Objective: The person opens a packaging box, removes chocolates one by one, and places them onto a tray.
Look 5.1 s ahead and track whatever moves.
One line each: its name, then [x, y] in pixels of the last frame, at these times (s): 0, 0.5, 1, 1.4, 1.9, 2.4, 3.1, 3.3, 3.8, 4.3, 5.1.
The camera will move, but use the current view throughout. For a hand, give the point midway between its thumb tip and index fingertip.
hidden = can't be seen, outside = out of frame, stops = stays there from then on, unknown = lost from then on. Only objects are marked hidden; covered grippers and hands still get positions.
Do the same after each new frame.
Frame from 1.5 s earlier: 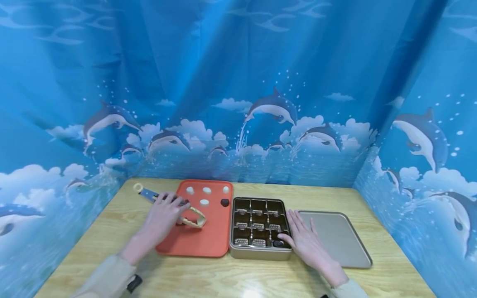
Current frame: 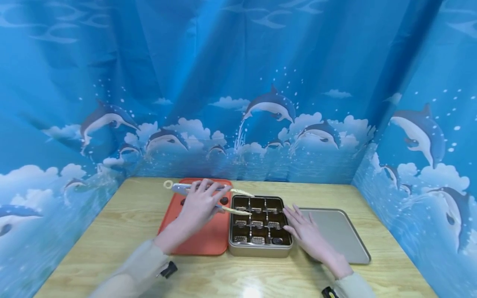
blue and cream tongs: [210, 196] [246, 206] [259, 205] [268, 208] [271, 211] [264, 214] [238, 207] [219, 199] [188, 197] [193, 205] [174, 209]
dark oval chocolate: [277, 241] [277, 241] [277, 241] hidden hidden hidden [277, 224] [261, 210] [224, 202] [221, 218] [221, 220]
left hand: [227, 199] [261, 213] [269, 213] [275, 219] [283, 226] [273, 222] [252, 211] [237, 203] [206, 199] [204, 211] [191, 203]

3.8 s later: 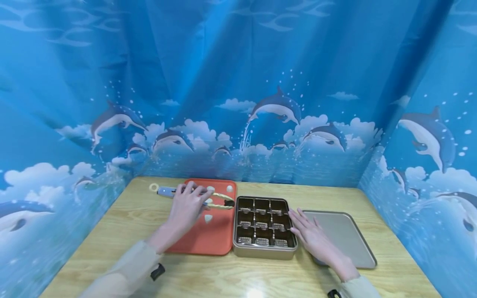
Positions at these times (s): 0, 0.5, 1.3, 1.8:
blue and cream tongs: [194, 197] [198, 205] [179, 209] [153, 215]
dark oval chocolate: [229, 203] [226, 218] stops
left hand: [211, 199] [209, 211] [196, 203] [167, 204]

